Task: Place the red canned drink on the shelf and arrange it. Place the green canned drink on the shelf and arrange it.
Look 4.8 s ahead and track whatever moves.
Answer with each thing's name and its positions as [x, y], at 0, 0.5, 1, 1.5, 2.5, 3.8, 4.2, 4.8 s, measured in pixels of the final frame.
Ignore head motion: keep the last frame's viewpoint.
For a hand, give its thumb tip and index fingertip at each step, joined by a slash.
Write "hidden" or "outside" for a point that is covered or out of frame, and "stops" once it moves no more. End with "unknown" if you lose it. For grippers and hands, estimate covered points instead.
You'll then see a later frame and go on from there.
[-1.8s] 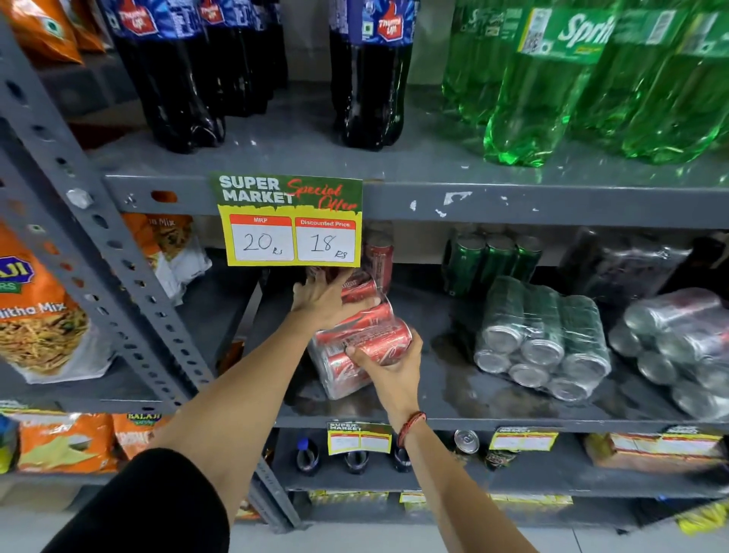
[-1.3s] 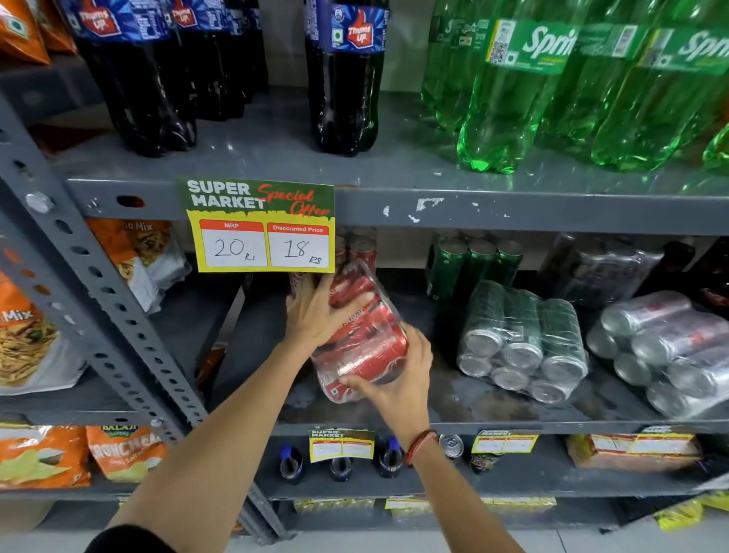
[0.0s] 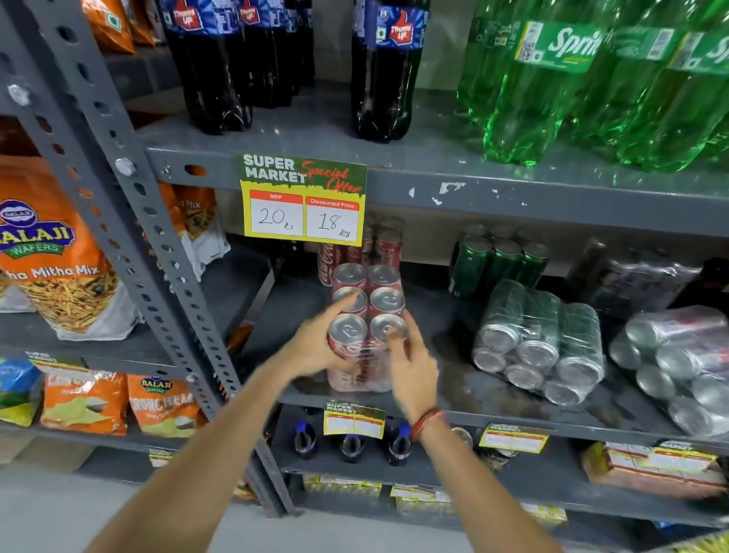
red Coca-Cola can six-pack: [366, 325] [356, 317] [355, 314] [351, 315] [291, 319] stops
green soda can six-pack: [539, 341] [539, 341] [539, 341] [539, 341] [540, 338] [539, 335] [552, 340] [563, 333]
left hand: [359, 370]/[356, 293] [348, 375]/[328, 285] [332, 339]/[327, 270] [323, 340]/[330, 273] [563, 351]/[522, 289] [541, 315]/[491, 291] [537, 309]/[513, 276] [622, 359]/[523, 316]
right hand: [390, 328]/[401, 309] [366, 306]/[407, 263] [359, 334]/[373, 269] [356, 338]/[380, 274] [548, 340]/[564, 301] [561, 327]/[544, 291] [556, 338]/[579, 320] [564, 300]/[548, 250]

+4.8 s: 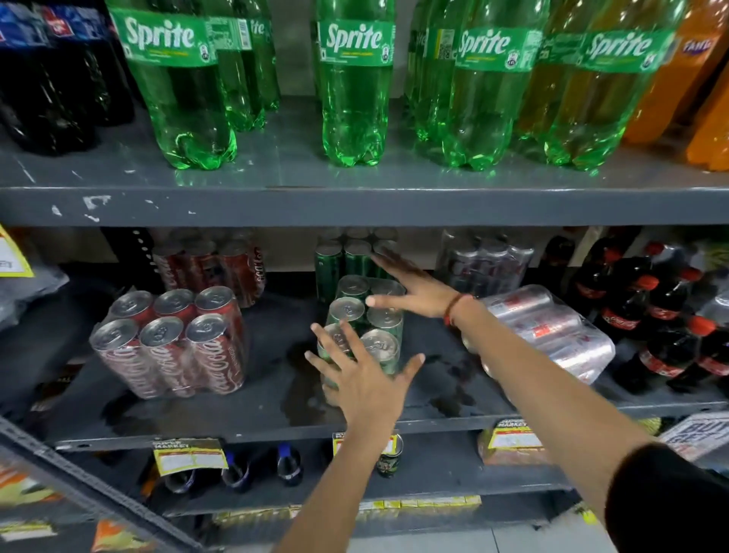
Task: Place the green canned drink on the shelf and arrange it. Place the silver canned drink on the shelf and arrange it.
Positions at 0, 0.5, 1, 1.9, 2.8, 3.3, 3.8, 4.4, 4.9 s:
silver Diet Coke can six-pack: [544, 334] [544, 334] [544, 334] [512, 348] [506, 332] [504, 333] [521, 343] [529, 334] [518, 340]
left hand: [425, 352]/[342, 319] [363, 366]/[337, 298] [339, 359]/[348, 284] [550, 320]/[519, 284] [532, 366]/[471, 303] [583, 351]/[508, 285] [535, 357]/[538, 282] [627, 375]/[530, 311] [572, 367]/[525, 300]
right hand: [368, 299]/[368, 249] [364, 317]/[380, 283] [372, 318]/[406, 291] [540, 344]/[579, 313] [528, 372]/[556, 316] [539, 310]/[538, 281] [545, 327]/[584, 308] [536, 280]/[527, 260] [521, 293]/[520, 272]

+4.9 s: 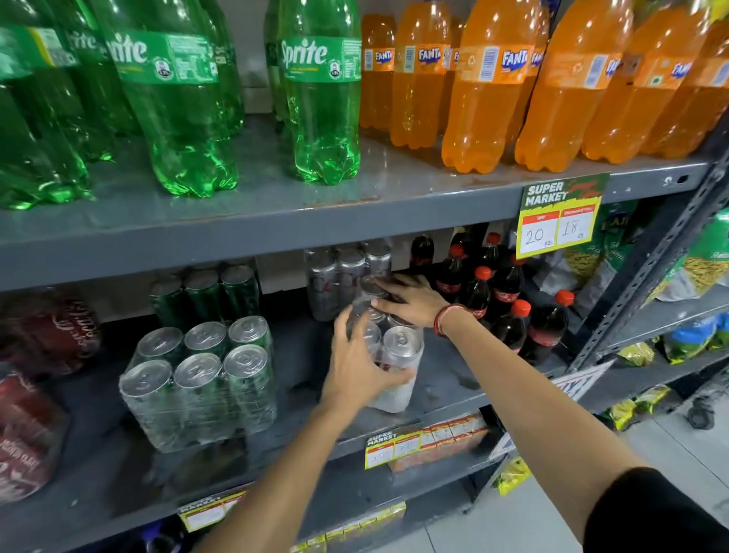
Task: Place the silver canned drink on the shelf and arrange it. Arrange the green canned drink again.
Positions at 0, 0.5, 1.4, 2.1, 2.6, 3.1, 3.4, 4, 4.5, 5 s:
green soda can six-pack: [200, 382] [200, 382] [200, 382] [200, 382] [200, 382] [209, 387] [212, 381] [210, 411] stops
silver Diet Coke can six-pack: [387, 348] [375, 336] [377, 351] [384, 363] [383, 365] [407, 354] stops
left hand: [415, 373]/[371, 311] [363, 376]/[342, 296] [384, 377]/[352, 303] [384, 403]/[359, 317] [365, 407]/[344, 315] [205, 428]/[185, 316] [191, 427]/[179, 329] [182, 463]/[170, 358] [180, 469]/[167, 364] [180, 467]/[168, 364]
right hand: [372, 303]/[375, 280] [381, 328]/[401, 285] [395, 369]/[384, 299] [401, 393]/[392, 313] [392, 396]/[391, 309] [220, 428]/[207, 322] [228, 422]/[197, 328] [230, 450]/[198, 357] stops

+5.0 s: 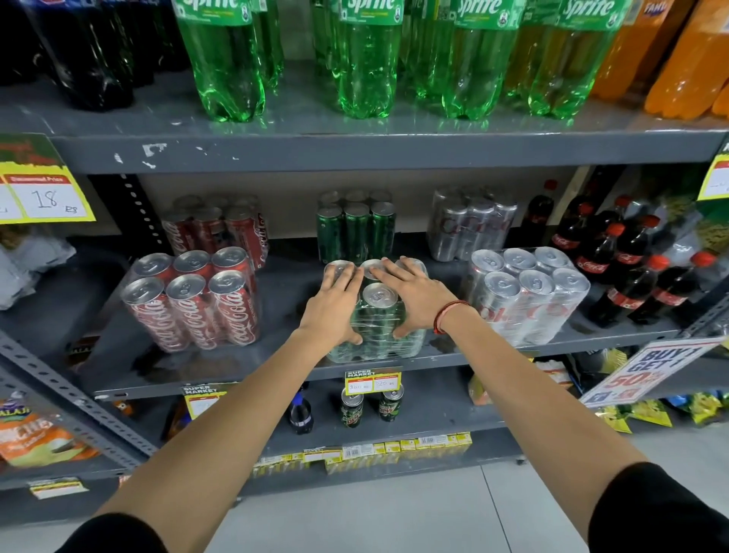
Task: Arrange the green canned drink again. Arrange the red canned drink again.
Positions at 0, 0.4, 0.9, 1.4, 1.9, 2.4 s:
red Coca-Cola can six-pack: [194, 299] [194, 299] [194, 299] [221, 299] [221, 311] [218, 321]
left hand: [360, 339]/[355, 264] [361, 339]/[355, 264] [246, 307]/[217, 229] [184, 331]/[181, 255] [179, 345]/[179, 267] [177, 361]/[176, 277]
right hand: [395, 337]/[374, 266] [396, 336]/[374, 265] [282, 329]/[282, 243] [217, 326]/[211, 255] [215, 339]/[208, 268] [211, 351]/[207, 277]

